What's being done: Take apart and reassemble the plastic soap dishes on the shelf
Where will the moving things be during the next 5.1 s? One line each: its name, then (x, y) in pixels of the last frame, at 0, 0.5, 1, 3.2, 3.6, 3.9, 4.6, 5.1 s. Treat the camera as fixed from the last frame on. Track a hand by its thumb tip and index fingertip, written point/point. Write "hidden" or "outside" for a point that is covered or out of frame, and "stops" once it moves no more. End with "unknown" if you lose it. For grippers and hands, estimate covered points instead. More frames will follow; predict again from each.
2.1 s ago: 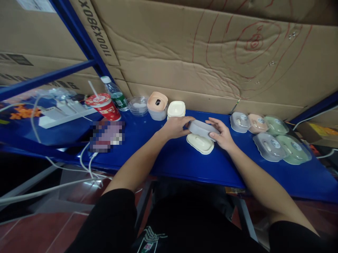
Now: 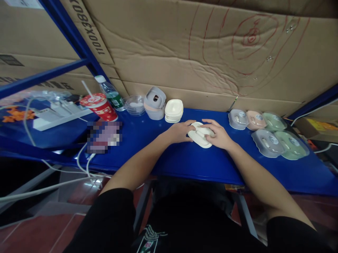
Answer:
cream soap dish base: (201, 135) (199, 114) (174, 108) stops
clear soap dish lid: (238, 117) (238, 117) (238, 117) (133, 104) (134, 102) (127, 101) stops
grey soap dish tray: (238, 120) (238, 120) (238, 120) (205, 127) (206, 126) (205, 125) (203, 124) (188, 100)
left hand: (191, 140)/(195, 131) (190, 127)/(187, 122) (177, 118)/(175, 112) (127, 92)/(124, 94) (125, 99)/(120, 94) (149, 96)/(147, 92) (195, 134)/(195, 112) (175, 108)/(172, 104)
right hand: (205, 136)/(200, 128) (217, 118)/(218, 112) (212, 123)/(212, 116) (210, 125)/(211, 115) (203, 134)/(207, 119) (202, 134)/(206, 119) (206, 131)/(205, 118) (216, 125)/(217, 109)

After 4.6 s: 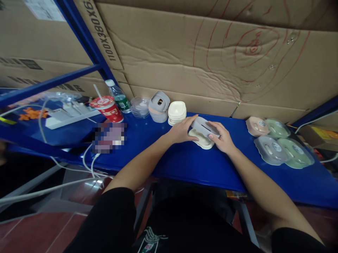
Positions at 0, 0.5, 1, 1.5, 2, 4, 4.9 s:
grey soap dish tray: (205, 129) (191, 105) (158, 98) (159, 97) (158, 99) stops
cream soap dish base: (201, 141) (201, 141) (199, 138) (202, 141) (200, 136) (177, 109) (176, 108)
clear soap dish lid: (271, 148) (271, 148) (271, 148) (271, 148) (271, 148) (207, 131) (136, 106)
grey soap dish tray: (271, 151) (271, 151) (271, 151) (271, 151) (271, 151) (207, 134) (204, 136)
left hand: (197, 138)/(198, 117) (178, 112)/(176, 108) (164, 109)/(156, 98) (164, 111)/(154, 95) (165, 108)/(151, 95) (190, 121)/(185, 107) (129, 96)/(131, 97)
right hand: (208, 135)/(207, 122) (218, 130)/(220, 114) (204, 141)/(204, 126) (210, 155)/(202, 138) (207, 146)/(208, 145) (206, 141)/(207, 124) (213, 127)/(217, 117)

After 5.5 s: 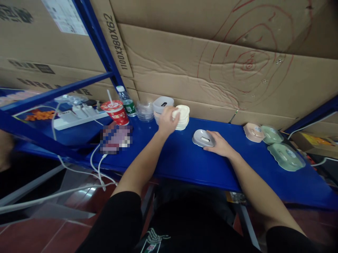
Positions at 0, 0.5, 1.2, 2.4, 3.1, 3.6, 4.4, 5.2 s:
grey soap dish tray: (204, 139) (205, 136) (210, 131) (162, 99) (164, 102) stops
cream soap dish base: hidden (204, 146) (204, 146) (202, 141) (205, 133) (202, 118) (181, 112) (181, 110)
clear soap dish lid: (255, 131) (255, 131) (255, 131) (255, 131) (255, 131) (255, 131) (251, 129) (207, 135)
pink soap dish tray: (254, 134) (254, 134) (254, 134) (254, 134) (254, 134) (254, 134) (251, 131) (207, 138)
left hand: (179, 113)/(177, 110) (199, 142)/(201, 127) (202, 139)/(202, 121) (164, 106)/(150, 95) (169, 108)/(162, 99) (201, 133)/(198, 122) (179, 117)/(178, 112) (199, 140)/(202, 126)
right hand: (203, 148)/(205, 131) (204, 145)/(208, 129) (218, 141)/(223, 119) (202, 154)/(202, 134) (204, 143)/(208, 127) (202, 141)/(210, 122) (237, 128)/(249, 121) (209, 140)/(209, 129)

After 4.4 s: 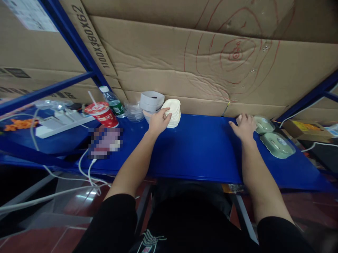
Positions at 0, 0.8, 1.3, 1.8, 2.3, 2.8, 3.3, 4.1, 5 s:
clear soap dish lid: (243, 120) (199, 130) (119, 86) (125, 95) (134, 108) stops
pink soap dish tray: (243, 123) (199, 134) (198, 134) (197, 133) (198, 130) stops
left hand: (170, 114)/(169, 109) (191, 136)/(193, 122) (115, 97)/(113, 94) unknown
right hand: (230, 121)/(242, 113) (201, 135)/(201, 124) (202, 133)/(203, 120) (197, 142)/(198, 125) (198, 140)/(199, 122) stops

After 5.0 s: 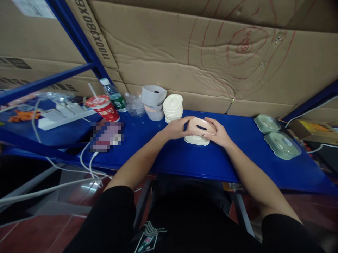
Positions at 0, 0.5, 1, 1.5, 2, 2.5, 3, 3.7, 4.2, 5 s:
pink soap dish tray: (202, 127) (153, 73) (157, 88) (156, 87) stops
cream soap dish base: (197, 140) (198, 137) (197, 137) (197, 136) (197, 136) (209, 123) (176, 98) (173, 101) stops
clear soap dish lid: (283, 144) (283, 144) (283, 144) (283, 144) (283, 144) (283, 144) (283, 144) (290, 147) (232, 126) (203, 125)
green soap dish tray: (282, 147) (282, 147) (282, 147) (282, 147) (282, 147) (282, 147) (282, 147) (289, 150) (231, 129) (200, 131)
left hand: (195, 134)/(194, 118) (157, 87)/(134, 72) (160, 94)/(144, 79) (158, 94)/(143, 79) (166, 97)/(151, 83) (196, 132)/(198, 125) (181, 108)/(179, 105) (183, 115)/(182, 111) (187, 119)/(187, 116) (192, 125)/(195, 119)
right hand: (202, 137)/(204, 118) (203, 134)/(208, 113) (200, 137)/(202, 118) (200, 138)/(201, 120) (200, 148)/(197, 128) (215, 128)/(213, 112) (219, 119)/(225, 106) (255, 123)/(270, 121) (224, 131)/(232, 117) (209, 131)/(207, 121)

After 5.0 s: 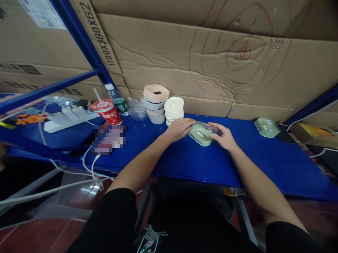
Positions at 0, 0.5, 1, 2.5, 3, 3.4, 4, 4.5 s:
clear soap dish lid: (204, 129) (144, 84) (135, 104) stops
green soap dish tray: (201, 136) (201, 136) (201, 136) (206, 129) (157, 88) stops
cream soap dish base: hidden hidden hidden (199, 141) (199, 140) (202, 125) (173, 102) (174, 102)
left hand: (193, 129)/(196, 123) (130, 90)/(131, 89) (127, 89)/(125, 88) (197, 134)/(199, 123) (162, 98)/(148, 81) (163, 99)/(144, 81) (165, 103)/(148, 87) (166, 102)/(147, 88)
right hand: (210, 135)/(208, 124) (218, 126)/(214, 120) (213, 128)/(211, 122) (220, 133)/(211, 121) (210, 148)/(206, 141) (207, 134)/(207, 132) (171, 108)/(172, 106) (204, 112)/(210, 100)

